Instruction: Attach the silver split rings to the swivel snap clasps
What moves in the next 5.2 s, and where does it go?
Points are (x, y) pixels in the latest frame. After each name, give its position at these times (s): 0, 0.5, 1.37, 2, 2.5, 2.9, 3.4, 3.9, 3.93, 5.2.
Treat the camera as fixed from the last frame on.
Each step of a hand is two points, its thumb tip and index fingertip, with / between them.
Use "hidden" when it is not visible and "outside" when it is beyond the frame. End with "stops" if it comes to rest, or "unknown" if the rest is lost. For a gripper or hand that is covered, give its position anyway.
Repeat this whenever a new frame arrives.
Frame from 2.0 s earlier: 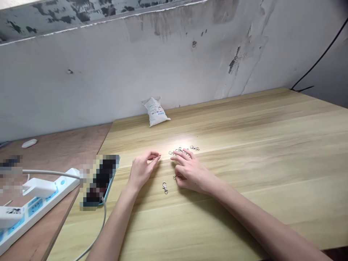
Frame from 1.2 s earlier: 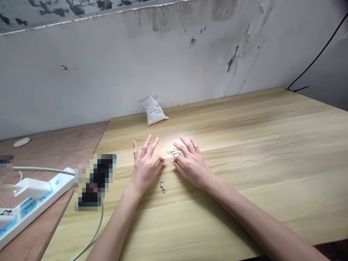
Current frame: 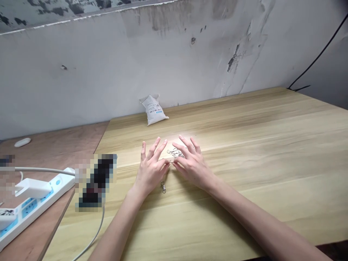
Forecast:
silver split ring: (170, 162) (170, 161) (171, 159) (171, 161) (168, 161) (170, 162) (170, 164) (147, 168) (147, 168) (150, 162)
silver swivel snap clasp: (172, 162) (173, 161) (174, 159) (174, 161) (172, 162) (174, 160) (174, 163) (179, 157) (178, 157) hidden
left hand: (168, 161)/(168, 164) (169, 161)/(168, 165) (169, 160)/(169, 163) (169, 161)/(169, 158) (165, 160)/(164, 165) (168, 161)/(167, 164) (170, 163)/(169, 167) (142, 163)/(144, 161) (143, 165)/(144, 162) (150, 165)/(150, 163)
right hand: (174, 160)/(178, 164) (176, 160)/(178, 159) (178, 160)/(177, 162) (180, 160)/(179, 163) (178, 161)/(178, 164) (179, 158)/(178, 160) (179, 161)/(178, 163) (183, 153)/(182, 153) (182, 155)/(180, 155) (173, 168)/(171, 171)

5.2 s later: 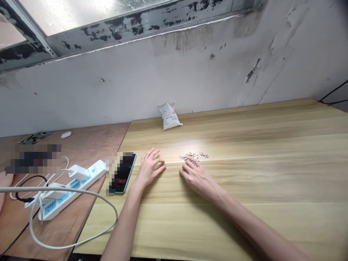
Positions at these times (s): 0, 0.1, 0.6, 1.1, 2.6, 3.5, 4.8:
silver split ring: (164, 164) (164, 164) (167, 165) (177, 165) stops
silver swivel snap clasp: hidden hidden (183, 174) (182, 176) (179, 164) stops
left hand: (164, 166)/(164, 164) (164, 166)/(164, 164) (166, 165)/(165, 167) (177, 165)/(177, 167) (175, 165)/(176, 166) (174, 164)/(177, 165) (178, 165)/(180, 163)
right hand: (185, 172)/(183, 174) (185, 172)/(184, 175) (187, 169)/(187, 171) (185, 170)/(185, 168) (183, 162)/(183, 166) stops

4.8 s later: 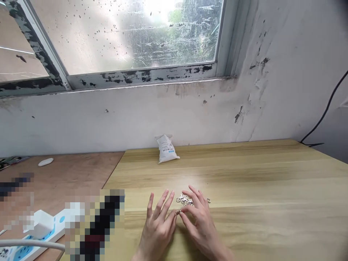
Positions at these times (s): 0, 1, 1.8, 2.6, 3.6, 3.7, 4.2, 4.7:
left hand: (177, 215)/(180, 211) (172, 213)/(176, 210) (172, 214)/(176, 214) (169, 214)/(172, 215) (176, 217)/(178, 217) (175, 217)/(177, 217) (173, 215)/(176, 216) (173, 217)/(178, 218)
right hand: (185, 212)/(181, 216) (187, 207)/(182, 210) (186, 211)/(182, 214) (184, 215)/(182, 216) (185, 214)/(182, 215) (185, 214)/(183, 215) (187, 215)/(189, 219) (186, 216)/(185, 220)

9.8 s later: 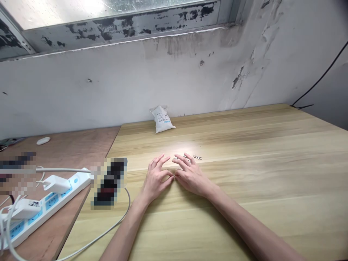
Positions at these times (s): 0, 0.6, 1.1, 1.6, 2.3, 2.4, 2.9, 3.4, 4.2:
silver split ring: hidden (173, 176) (173, 174) (171, 175) (166, 172) (165, 172) hidden hidden hidden
left hand: (172, 176)/(172, 178) (171, 176)/(171, 178) (171, 175)/(171, 173) (170, 173)/(170, 175) (163, 172)/(165, 173) (162, 174)/(164, 175) (174, 160)/(175, 158) (176, 165)/(176, 166) (169, 170)/(172, 168)
right hand: (177, 174)/(178, 177) (177, 173)/(180, 176) (179, 172)/(180, 174) (179, 172)/(180, 174) (181, 171)/(182, 173) (182, 168)/(182, 169) (180, 171)/(181, 173) (181, 169)/(177, 161) (178, 173)/(176, 172)

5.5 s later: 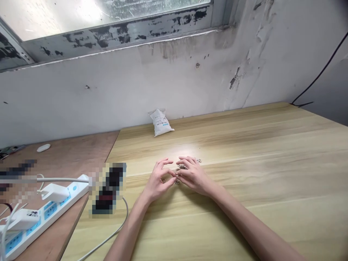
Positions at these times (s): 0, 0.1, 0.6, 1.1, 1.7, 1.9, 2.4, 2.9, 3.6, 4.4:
silver swivel snap clasp: (177, 174) (178, 174) (175, 175) (176, 174) (176, 175) (176, 175) (173, 177) (175, 176) (174, 177) (168, 179)
left hand: (175, 177)/(176, 178) (175, 177)/(177, 178) (172, 176)/(175, 175) (174, 176)/(177, 177) (174, 176)/(177, 175) (174, 177)/(177, 177) (170, 175)/(172, 177) (170, 175)/(174, 174) (170, 175)/(174, 175) (166, 174)/(168, 175)
right hand: (178, 177)/(176, 177) (179, 177)/(177, 178) (178, 177)/(176, 178) (180, 175)/(178, 178) (179, 177)/(176, 178) (180, 176)/(178, 179) (178, 178)/(176, 178) (174, 178)/(173, 176) (175, 178)/(174, 179) (173, 185)/(167, 187)

